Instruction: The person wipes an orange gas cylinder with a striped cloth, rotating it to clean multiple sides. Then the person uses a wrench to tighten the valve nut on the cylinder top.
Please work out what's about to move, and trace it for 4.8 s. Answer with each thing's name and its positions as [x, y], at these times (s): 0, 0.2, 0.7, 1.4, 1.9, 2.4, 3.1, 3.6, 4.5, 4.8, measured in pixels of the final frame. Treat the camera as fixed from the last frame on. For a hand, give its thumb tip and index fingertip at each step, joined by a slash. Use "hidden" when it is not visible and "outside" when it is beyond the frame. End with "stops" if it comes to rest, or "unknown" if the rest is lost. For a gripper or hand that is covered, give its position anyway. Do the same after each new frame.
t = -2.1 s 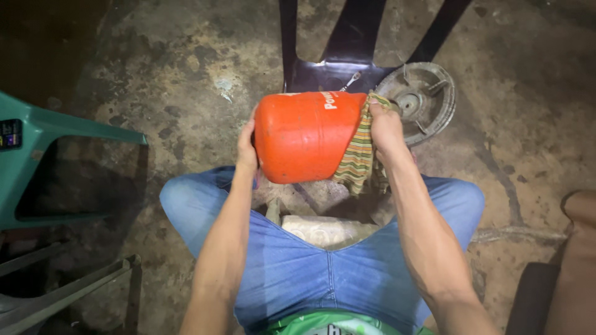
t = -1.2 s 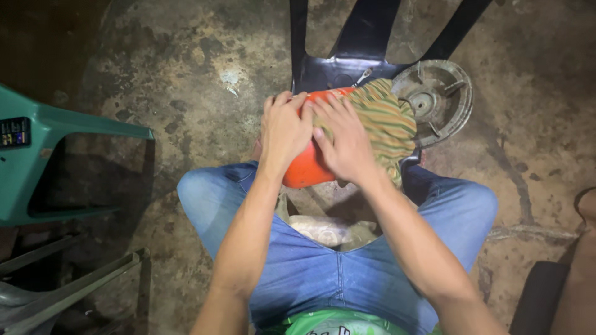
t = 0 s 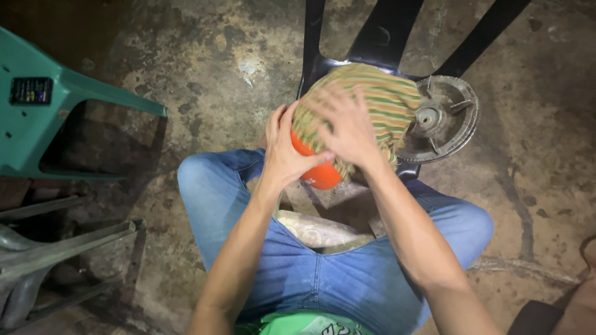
green and yellow striped cloth: [361, 112] [362, 109] [361, 118] [341, 121] [355, 121] [349, 119] [341, 130] [348, 136] [370, 122] [367, 117]
left hand: [329, 157]/[294, 103] [337, 165]/[300, 106] [341, 167]/[300, 113] [339, 166]/[298, 114] [336, 161]/[300, 109] [335, 166]/[300, 112] [337, 169]/[303, 116] [370, 157]/[365, 109] [381, 104]/[376, 70] [366, 78]/[360, 69]
right hand: [318, 119]/[312, 97] [336, 107]/[331, 87] [322, 125]/[320, 108] [331, 106]/[334, 93] [383, 118]/[394, 99] [343, 105]/[340, 86] [390, 78]/[392, 87] [387, 81]/[384, 87] [396, 94]/[390, 91] [397, 101]/[391, 94]

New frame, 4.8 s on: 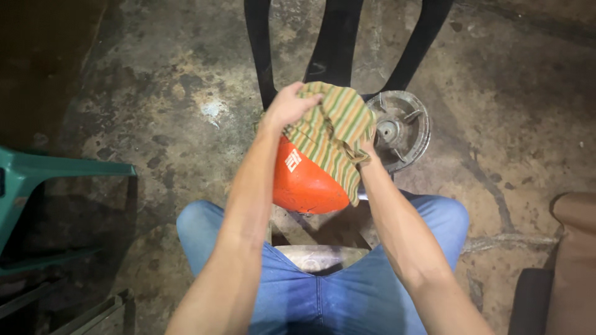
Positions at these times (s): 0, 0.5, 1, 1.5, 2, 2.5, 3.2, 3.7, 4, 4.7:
orange gas cylinder: [319, 156] [303, 151] [301, 153] [293, 152] [302, 149] stops
green and yellow striped cloth: [331, 132] [303, 131] [287, 131] [278, 141] [277, 145] [290, 147] [312, 170] [310, 157] [310, 156] [302, 151]
left hand: [321, 98]/[314, 91] [274, 97]/[269, 105] [248, 130]/[244, 132] [239, 149]/[241, 151] [298, 174]/[299, 158] [304, 150]/[291, 129] [312, 113]/[291, 110] [248, 133]/[246, 139] [252, 133]/[248, 145] [249, 140]/[251, 151]
right hand: [355, 112]/[349, 107] [356, 141]/[339, 143] [343, 109]/[329, 110] [330, 110]/[345, 110] [324, 107]/[325, 102] [325, 103]/[324, 106] [323, 101]/[324, 108] [318, 103]/[322, 112] [325, 105]/[324, 108] [280, 137]/[286, 113]

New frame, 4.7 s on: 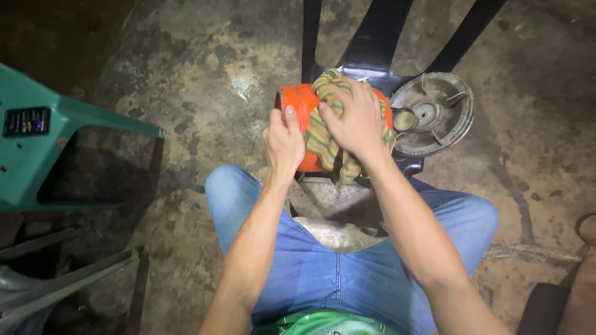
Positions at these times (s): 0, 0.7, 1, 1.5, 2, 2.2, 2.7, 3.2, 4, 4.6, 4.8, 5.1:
green and yellow striped cloth: [341, 126] [334, 112] [339, 113] [369, 117] [368, 122] [363, 119] [357, 114] [353, 111] [362, 118] [368, 122] [364, 116] [352, 109]
left hand: [291, 107]/[289, 120] [288, 107]/[291, 123] [289, 103]/[292, 117] [291, 103]/[294, 116] [292, 99]/[294, 113] [293, 100]/[294, 114] [293, 100]/[295, 112] [292, 98]/[295, 108] [295, 98]/[297, 108] [294, 97]/[296, 108] stops
right hand: [322, 107]/[330, 86] [303, 82]/[311, 81] [307, 94]/[315, 80] [345, 110]/[352, 94] [353, 110]/[369, 89] [321, 137]/[345, 100] [311, 133]/[334, 90] [313, 118]/[330, 90] [350, 88]/[357, 84] [358, 119]/[374, 96] [355, 84]/[371, 75] [310, 111]/[319, 90]

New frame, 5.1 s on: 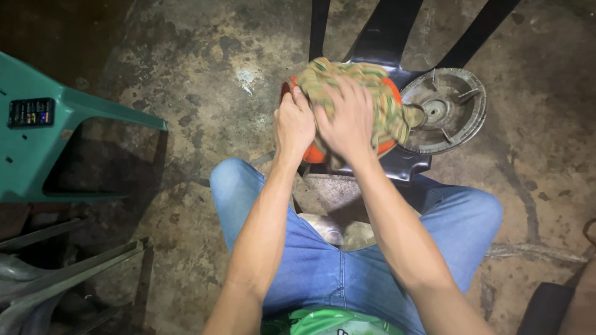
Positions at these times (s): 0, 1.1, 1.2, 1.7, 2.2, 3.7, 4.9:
orange gas cylinder: [343, 118] [340, 112] [342, 113] [338, 105] stops
green and yellow striped cloth: [359, 104] [372, 106] [372, 105] [360, 98] stops
left hand: [297, 87]/[299, 100] [294, 124]/[288, 136] [296, 120]/[289, 133] [293, 107]/[299, 122] [288, 99]/[299, 121] [308, 133]/[305, 122] [305, 133]/[301, 126]
right hand: [316, 106]/[325, 84] [364, 70]/[372, 66] [367, 72]/[374, 65] [331, 94]/[341, 70] stops

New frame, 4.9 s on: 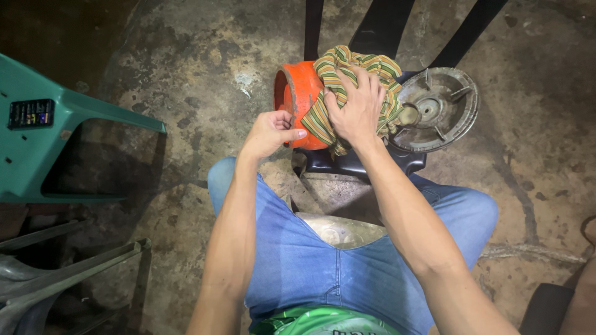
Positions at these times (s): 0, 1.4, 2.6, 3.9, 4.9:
green and yellow striped cloth: [355, 98] [355, 97] [371, 106] [342, 122] [376, 96]
left hand: [303, 134]/[299, 126] [304, 81]/[295, 65] [306, 87]/[295, 67] [303, 113]/[305, 116] [306, 107]/[304, 128]
right hand: [327, 93]/[337, 72] [325, 95]/[335, 73] [376, 71]/[381, 67] [317, 149]/[320, 123] [382, 60]/[390, 58]

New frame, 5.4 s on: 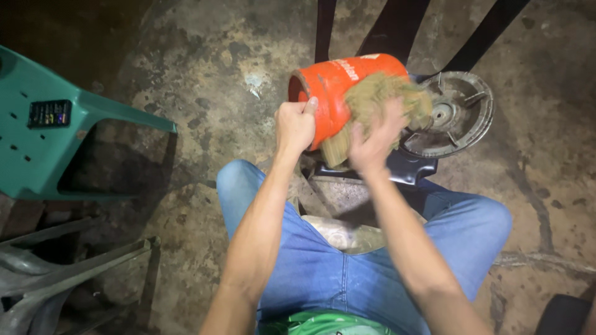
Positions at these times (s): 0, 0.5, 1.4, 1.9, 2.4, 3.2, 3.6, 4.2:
orange gas cylinder: [350, 100] [349, 108] [347, 102] [361, 106] [356, 107] [357, 106] [356, 108] [351, 119]
green and yellow striped cloth: [380, 112] [388, 100] [359, 105] [362, 110] [394, 111] [399, 112] [406, 125] [405, 135]
left hand: [313, 99]/[310, 116] [311, 128]/[306, 127] [299, 81]/[298, 102] [313, 75]/[313, 92] [311, 79]/[310, 99] [312, 81]/[312, 100] [310, 88]/[310, 101] [308, 102]/[310, 114]
right hand: [354, 127]/[369, 104] [385, 72]/[396, 59] [326, 137]/[333, 104] [329, 128]/[336, 94] [378, 125]/[407, 101] [380, 124]/[411, 100] [434, 89]/[417, 86] [418, 93]/[404, 94]

